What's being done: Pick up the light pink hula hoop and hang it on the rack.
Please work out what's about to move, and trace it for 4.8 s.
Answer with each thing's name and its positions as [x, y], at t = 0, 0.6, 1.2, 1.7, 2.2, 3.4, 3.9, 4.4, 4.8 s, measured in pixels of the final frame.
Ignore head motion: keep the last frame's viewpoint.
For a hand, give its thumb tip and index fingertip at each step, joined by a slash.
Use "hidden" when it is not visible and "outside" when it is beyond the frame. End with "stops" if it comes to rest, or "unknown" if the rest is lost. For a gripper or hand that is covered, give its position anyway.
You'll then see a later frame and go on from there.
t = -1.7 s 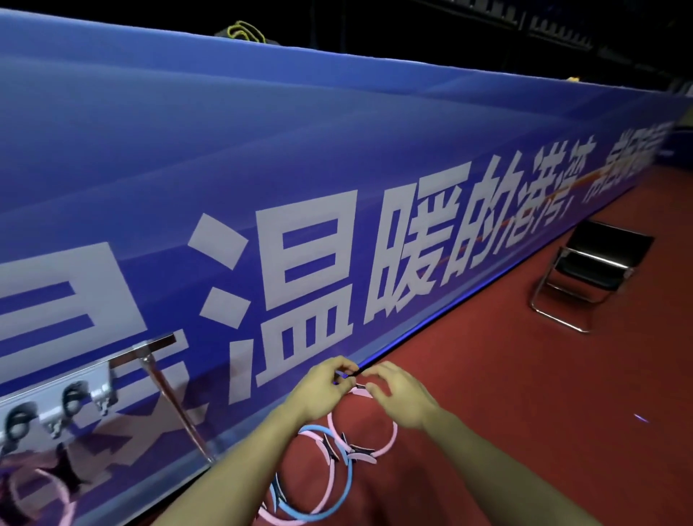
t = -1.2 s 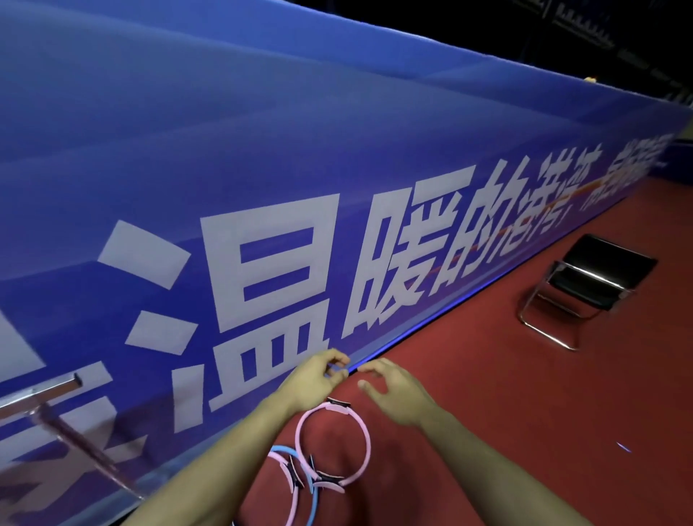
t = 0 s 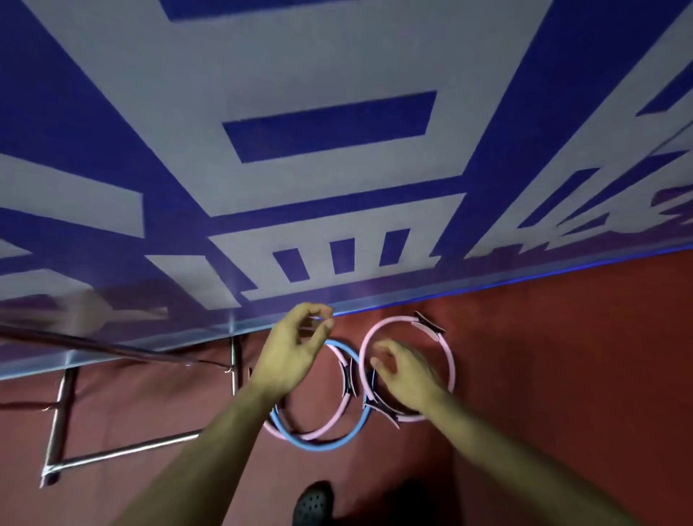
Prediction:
light pink pilates ring: [407, 369] [407, 369] [403, 372] [401, 359] [434, 340] hidden hidden hidden hidden
left hand: [330, 321]/[332, 316] [343, 344]/[345, 341] [347, 351]/[348, 350] [380, 317]/[383, 314] [421, 183]/[418, 162] unknown
right hand: [375, 362]/[375, 352] [364, 376]/[366, 374] [362, 379]/[370, 377] [391, 337]/[407, 344] [462, 199]/[523, 277] unknown

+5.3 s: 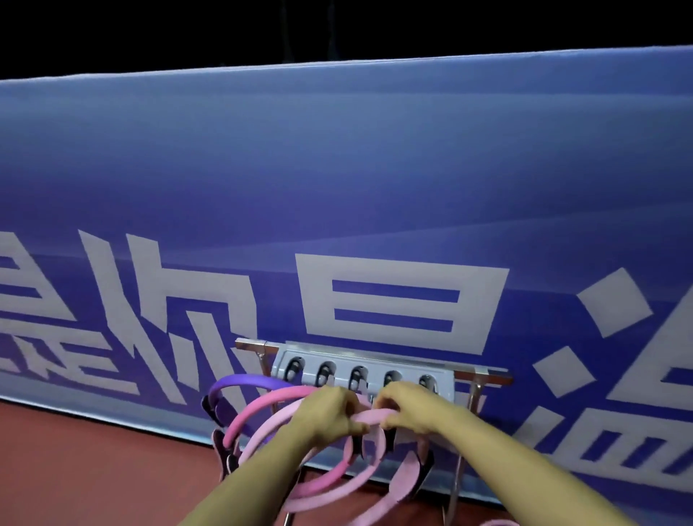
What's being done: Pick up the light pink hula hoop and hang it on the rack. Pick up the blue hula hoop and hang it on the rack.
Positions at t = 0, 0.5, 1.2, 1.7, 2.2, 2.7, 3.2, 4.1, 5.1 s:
light pink pilates ring: [357, 472] [354, 450] [354, 447] [355, 444] [360, 451] stops
left hand: [366, 427]/[354, 417] [361, 404]/[359, 395] [361, 407]/[359, 394] [367, 399]/[353, 393] [403, 393]/[407, 382] [529, 450]/[536, 429] outside outside [680, 502]/[649, 480]
right hand: [382, 426]/[378, 411] [379, 399]/[378, 396] [382, 400]/[382, 400] [386, 396]/[385, 405] [416, 396]/[424, 385] [564, 470]/[572, 447] outside outside [678, 501]/[656, 485]

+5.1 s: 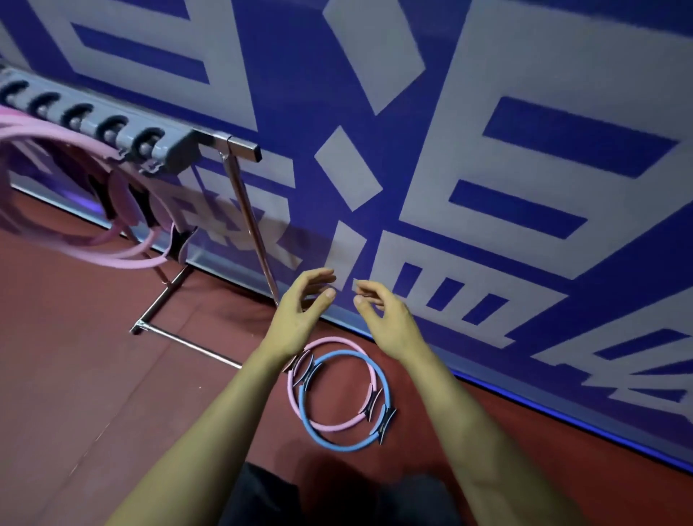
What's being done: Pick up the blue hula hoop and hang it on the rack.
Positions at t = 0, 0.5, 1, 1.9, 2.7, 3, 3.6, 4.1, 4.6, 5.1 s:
blue pilates ring: [344, 399] [344, 399] [344, 399] [381, 381] [425, 256] [418, 179] outside outside outside [29, 220]
left hand: [334, 289]/[333, 272] [312, 336]/[313, 324] [307, 350]/[308, 340] [356, 310]/[359, 299] [430, 9]/[417, 10] outside unknown
right hand: [358, 298]/[357, 286] [320, 351]/[320, 345] [301, 387]/[312, 387] [367, 344]/[367, 360] [444, 146]/[460, 182] [470, 13]/[489, 77] outside unknown

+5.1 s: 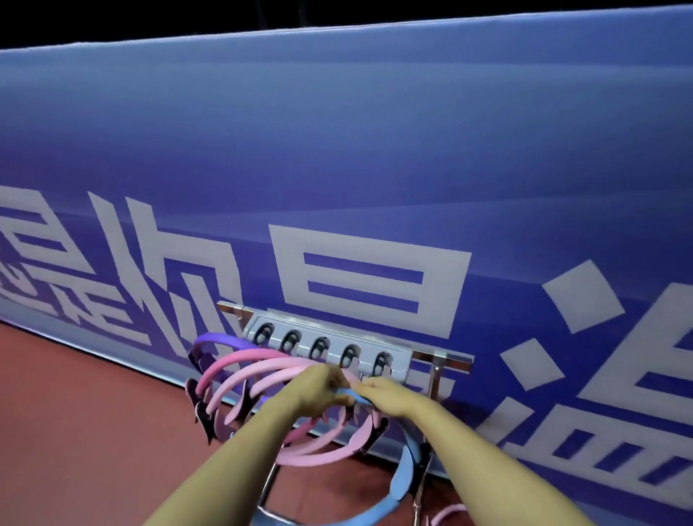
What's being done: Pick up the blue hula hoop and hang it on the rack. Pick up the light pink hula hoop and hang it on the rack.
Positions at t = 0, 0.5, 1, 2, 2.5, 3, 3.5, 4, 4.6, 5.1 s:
blue pilates ring: [336, 461] [331, 430] [335, 423] stops
left hand: [352, 403]/[345, 392] [351, 388]/[345, 381] [360, 375]/[349, 367] [371, 360]/[376, 351] [433, 393]/[443, 378] outside outside [654, 472]/[650, 447] [645, 453]/[630, 431] [578, 464]/[565, 449]
right hand: [349, 385]/[365, 402] [356, 388]/[356, 379] [365, 382]/[368, 375] [374, 366]/[379, 357] [464, 423]/[473, 404] outside outside outside [674, 472]/[653, 451] [587, 488]/[575, 476]

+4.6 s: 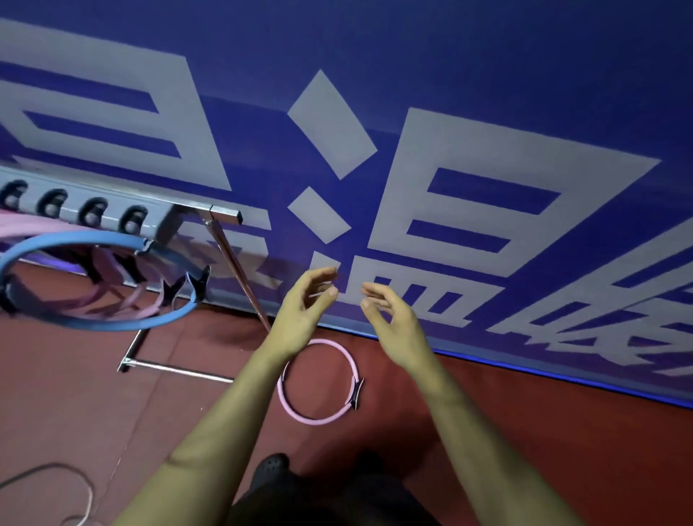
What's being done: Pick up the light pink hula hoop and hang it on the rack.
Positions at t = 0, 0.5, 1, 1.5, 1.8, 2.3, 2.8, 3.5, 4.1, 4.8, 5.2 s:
light pink pilates ring: [318, 382] [318, 382] [318, 382] [318, 382] [322, 383] [321, 384] [326, 364] [360, 328] [341, 271] [81, 355] [71, 323]
left hand: [338, 289]/[339, 271] [328, 303]/[327, 292] [308, 331]/[309, 322] [299, 343]/[298, 335] [299, 350]/[298, 342] [303, 350]/[303, 342] [317, 329]/[318, 321] [354, 228]/[355, 218] [332, 161]/[316, 203] outside outside/[15, 251]
right hand: [364, 303]/[363, 287] [345, 321]/[342, 312] [310, 358]/[308, 353] [299, 412]/[303, 408] [300, 423]/[303, 417] [305, 419]/[311, 419] [308, 376]/[321, 383] [344, 279]/[374, 296] [324, 179]/[370, 210] outside/[69, 279] outside/[61, 253]

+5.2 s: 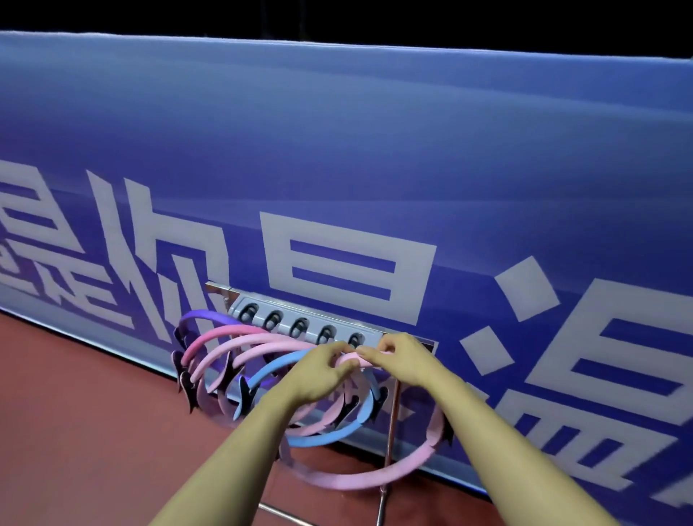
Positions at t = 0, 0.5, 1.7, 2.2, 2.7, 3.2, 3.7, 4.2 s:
light pink pilates ring: [363, 421] [338, 398] [329, 402] [327, 407] [324, 406] [325, 406] [314, 405] [314, 405]
left hand: [357, 360]/[357, 361] [348, 343]/[346, 345] [349, 354]/[342, 358] [348, 361]/[344, 363] [348, 363]/[341, 354] [341, 343]/[335, 346] [286, 311]/[282, 316] [227, 306]/[218, 302]
right hand: [357, 346]/[382, 364] [361, 343]/[361, 344] [363, 363]/[366, 360] [363, 366]/[366, 365] [361, 366]/[367, 363] [362, 365]/[368, 363] [327, 324]/[338, 340] [244, 319]/[248, 318]

